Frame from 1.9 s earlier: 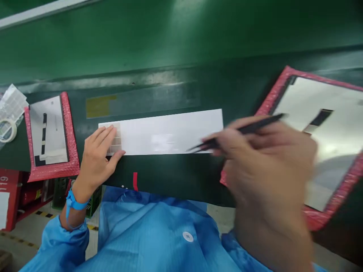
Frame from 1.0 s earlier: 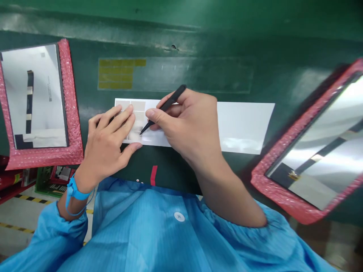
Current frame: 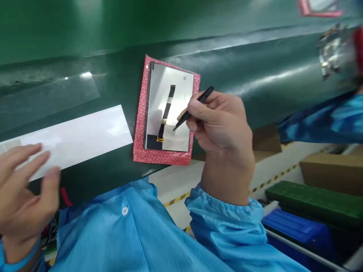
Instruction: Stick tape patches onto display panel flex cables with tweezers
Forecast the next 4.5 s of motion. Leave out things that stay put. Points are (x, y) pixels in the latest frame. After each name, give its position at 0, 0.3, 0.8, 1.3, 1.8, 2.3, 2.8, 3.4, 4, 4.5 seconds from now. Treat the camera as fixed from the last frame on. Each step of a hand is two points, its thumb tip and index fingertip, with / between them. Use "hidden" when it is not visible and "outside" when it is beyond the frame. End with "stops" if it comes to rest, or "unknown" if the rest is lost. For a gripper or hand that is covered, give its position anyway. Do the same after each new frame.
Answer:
black tweezers: (193, 108) (197, 114) (191, 114) (186, 116) (186, 117) (187, 116) (187, 116) (195, 117) stops
beige tape patch: (170, 131) (175, 135) (170, 137) (165, 138) (163, 139) (165, 137) (164, 137) stops
left hand: (77, 174)/(72, 152) (149, 147)/(156, 136) (152, 145)/(155, 132) (152, 146)/(157, 133) (153, 146)/(156, 133) (155, 147)/(161, 135) (157, 148)/(161, 135) (153, 149)/(167, 135) (168, 161)/(168, 134) (163, 165)/(168, 135)
right hand: (179, 102)/(185, 108) (186, 109)/(194, 112) (176, 110)/(187, 111) (172, 114)/(183, 115) (172, 116)/(181, 116) (172, 114)/(184, 116) (171, 115)/(183, 115) (182, 113)/(194, 115) (185, 112)/(196, 116) (190, 111)/(197, 115)

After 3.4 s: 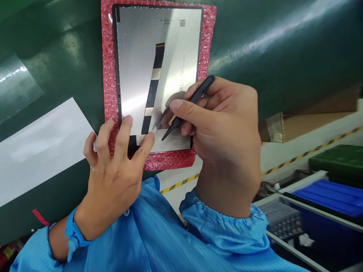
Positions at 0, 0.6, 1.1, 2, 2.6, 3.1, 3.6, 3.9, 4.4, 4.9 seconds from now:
black tweezers: (188, 107) (193, 105) (194, 106) (201, 108) hidden hidden hidden outside outside outside
display panel on pink bubble wrap: (158, 80) (158, 80) (158, 80) (157, 102) (85, 152) outside outside outside stops
beige tape patch: (145, 140) (142, 139) (143, 139) (144, 140) (80, 194) outside outside outside stops
left hand: (133, 157)/(149, 136) (155, 168)/(150, 136) (150, 172)/(151, 136) (141, 97)/(116, 94) (53, 164)/(46, 156) outside outside (10, 184)/(1, 171) outside outside
right hand: (168, 102)/(186, 103) (173, 99)/(190, 104) (180, 98)/(193, 101) (193, 95)/(204, 98) unknown

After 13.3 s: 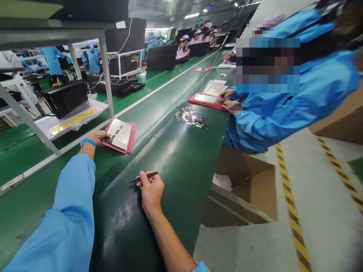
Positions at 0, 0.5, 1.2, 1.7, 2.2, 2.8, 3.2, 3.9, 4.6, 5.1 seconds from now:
black tweezers: (143, 178) (164, 177) (159, 216) outside outside outside outside outside outside outside
display panel on pink bubble wrap: (119, 143) (106, 160) (125, 270) stops
small yellow tape patch: (127, 183) (147, 173) (146, 211) outside outside outside outside outside outside outside
right hand: (141, 170)/(145, 175) (163, 169)/(166, 175) (152, 205)/(161, 212) outside outside outside outside outside outside outside

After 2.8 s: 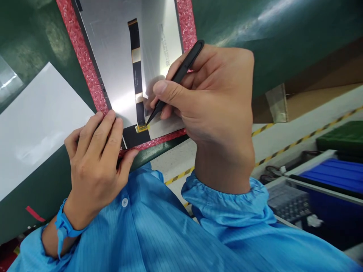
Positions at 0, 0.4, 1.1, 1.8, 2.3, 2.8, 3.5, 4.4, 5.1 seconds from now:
black tweezers: (175, 82) (176, 81) (180, 80) (199, 71) (191, 83) (82, 133) outside outside (175, 74)
small yellow tape patch: (143, 128) (144, 127) (144, 127) (143, 125) (144, 126) (144, 135) stops
beige tape patch: outside outside outside outside outside outside outside outside (142, 120)
left hand: (132, 151)/(130, 119) (129, 152)/(133, 124) (131, 150)/(142, 127) (130, 153)/(145, 127) (137, 158)/(137, 132) outside (16, 207)/outside (17, 206)/outside (51, 199)/(29, 190)
right hand: (139, 80)/(168, 91) (142, 75)/(168, 92) (143, 77)/(174, 89) (169, 63)/(185, 79) (166, 71)/(184, 83) unknown

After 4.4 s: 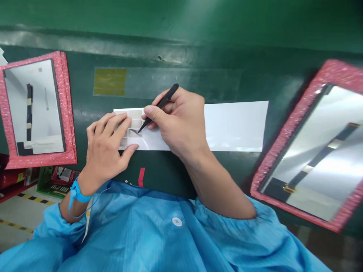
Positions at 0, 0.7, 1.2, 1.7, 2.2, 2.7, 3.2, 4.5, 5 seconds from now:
black tweezers: (158, 108) outside outside outside outside outside outside outside outside
beige tape patch: (134, 132) outside outside outside (362, 186) (346, 182) (338, 181) (332, 178) (324, 175)
left hand: (136, 144)/(135, 120) (240, 171)/(286, 157) (304, 184)/(353, 170) (304, 183)/(336, 171) (299, 181)/(324, 170) (297, 181)/(326, 175) (297, 180)/(330, 176) (295, 183)/(319, 176) (300, 208)/(345, 178)
right hand: (141, 106)/(155, 107) outside outside outside outside outside outside outside outside

